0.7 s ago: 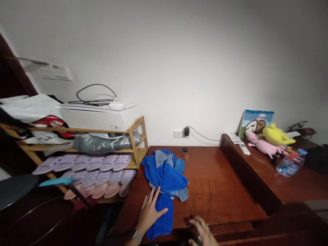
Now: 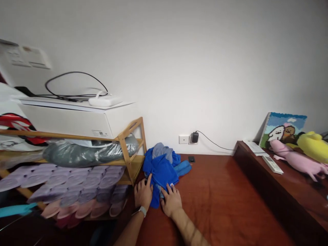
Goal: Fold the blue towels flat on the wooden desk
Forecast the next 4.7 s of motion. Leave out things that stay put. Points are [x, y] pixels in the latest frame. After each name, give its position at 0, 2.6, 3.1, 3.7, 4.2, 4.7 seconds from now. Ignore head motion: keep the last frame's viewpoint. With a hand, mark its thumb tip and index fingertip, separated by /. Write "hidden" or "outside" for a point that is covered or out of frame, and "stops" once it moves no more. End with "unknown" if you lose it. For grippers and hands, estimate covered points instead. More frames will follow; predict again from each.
light blue towel: [182, 168] [187, 224] [186, 223] [183, 219] [181, 221] [184, 228]
dark blue and gray towel bundle: [161, 169] [155, 178] stops
right hand: [161, 198]/[161, 187] outside/[191, 242] outside/[189, 239] outside/[187, 241] outside outside

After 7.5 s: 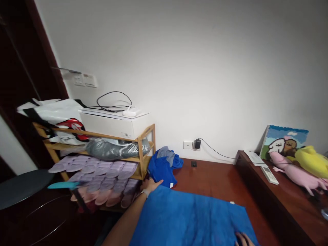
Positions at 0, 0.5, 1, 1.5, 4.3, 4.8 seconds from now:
dark blue and gray towel bundle: [163, 167] [168, 166] [173, 166] stops

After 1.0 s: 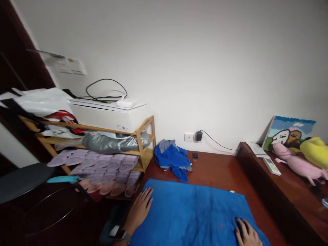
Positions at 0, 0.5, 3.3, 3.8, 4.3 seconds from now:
left hand: [152, 197]/[155, 190] [154, 192]/[155, 183] unknown
right hand: [236, 227]/[234, 220] [214, 210]/[211, 202] unknown

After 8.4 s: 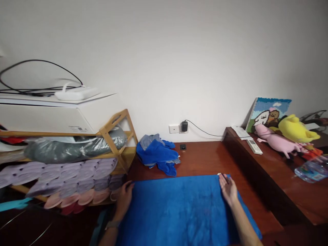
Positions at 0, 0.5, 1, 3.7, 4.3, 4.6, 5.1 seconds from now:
light blue towel: [182, 210] [180, 207] [180, 209] [149, 213] [138, 220] [105, 237] outside
left hand: [133, 183]/[135, 180] [147, 187]/[149, 180] [144, 188]/[146, 178] unknown
right hand: [229, 177]/[224, 176] [179, 192]/[178, 184] [223, 181]/[224, 174] [133, 185]/[131, 186] [128, 177]/[135, 174] [158, 176]/[159, 171] [246, 217]/[235, 205]

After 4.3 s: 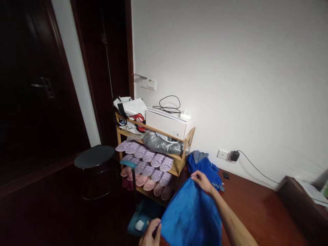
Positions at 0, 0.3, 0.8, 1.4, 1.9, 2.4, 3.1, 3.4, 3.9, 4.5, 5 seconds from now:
light blue towel: [194, 217] [193, 209] outside outside [229, 238] [223, 242] [221, 242] outside [214, 243] [216, 234] [220, 228]
left hand: [160, 225]/[162, 221] [168, 198]/[167, 195] [220, 201]/[211, 193] [219, 187]/[215, 186] [217, 237]/[218, 222] [209, 241]/[209, 223] [211, 236]/[208, 232] [212, 228]/[214, 216] [197, 213]/[196, 208] [209, 196]/[209, 192] [221, 183]/[222, 183]
right hand: [191, 177]/[192, 177] [231, 186]/[225, 183] outside [299, 235]/[288, 228] [237, 242]/[234, 228] outside/[242, 238] outside/[238, 237] [234, 244]/[232, 227] [231, 235]/[233, 222] [234, 226]/[235, 215] [235, 227]/[235, 215]

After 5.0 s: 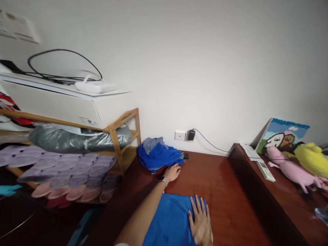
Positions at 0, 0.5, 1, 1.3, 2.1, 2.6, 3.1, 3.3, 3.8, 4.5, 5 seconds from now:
light blue towel: [174, 220] [171, 242] [164, 229] [171, 232] [174, 231] [171, 225] [172, 230] [172, 226] stops
left hand: [178, 170]/[180, 170] [156, 216]/[159, 201] [193, 215]/[194, 201] [164, 199]/[164, 187] [157, 204]/[159, 192] [162, 222]/[166, 205] [158, 234]/[161, 214] [159, 243]/[163, 222] [151, 243]/[154, 221] [150, 242]/[153, 220] [150, 245]/[152, 222]
right hand: [189, 213]/[191, 199] [192, 214]/[194, 201] [189, 213]/[189, 199] [188, 205]/[191, 193] [194, 204]/[197, 193] [173, 216]/[176, 201] [189, 224]/[194, 208] [171, 242]/[176, 221] [193, 244]/[199, 224] stops

